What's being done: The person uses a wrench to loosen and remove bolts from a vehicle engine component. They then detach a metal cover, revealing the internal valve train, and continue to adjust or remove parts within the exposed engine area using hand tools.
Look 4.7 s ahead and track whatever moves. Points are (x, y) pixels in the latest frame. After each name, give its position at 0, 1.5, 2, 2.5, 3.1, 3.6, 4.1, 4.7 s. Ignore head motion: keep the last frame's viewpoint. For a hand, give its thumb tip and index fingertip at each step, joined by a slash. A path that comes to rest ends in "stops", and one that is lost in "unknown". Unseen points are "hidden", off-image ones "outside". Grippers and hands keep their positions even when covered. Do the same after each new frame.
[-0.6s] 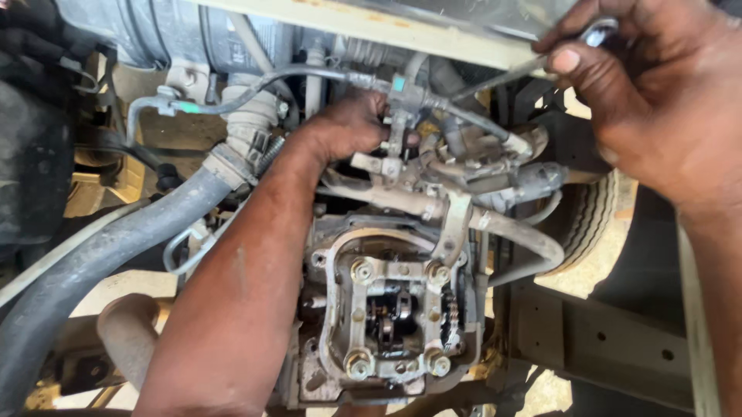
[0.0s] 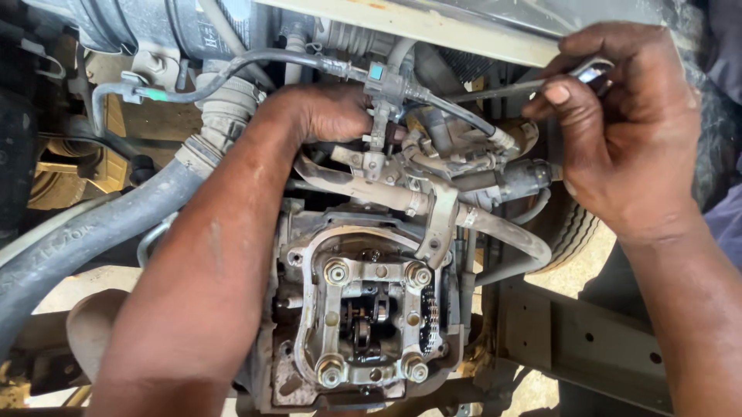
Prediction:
long silver ring wrench: (507, 90) (531, 85) (531, 87) (521, 84) (520, 94) (529, 96) (532, 96) (522, 99)
left hand: (406, 143)/(402, 111) (410, 132)/(407, 110) (414, 135)/(416, 117) (413, 136)/(407, 109) (414, 140)/(412, 117) (405, 136)/(399, 121) (421, 139)/(409, 113) (368, 128)/(364, 124)
right hand: (551, 75)/(575, 56) (624, 49)/(616, 59) (625, 51)/(624, 64) (586, 66)/(623, 86) (542, 79)/(503, 98) (552, 80)/(518, 101) (556, 86)/(521, 107) (552, 81)/(525, 96)

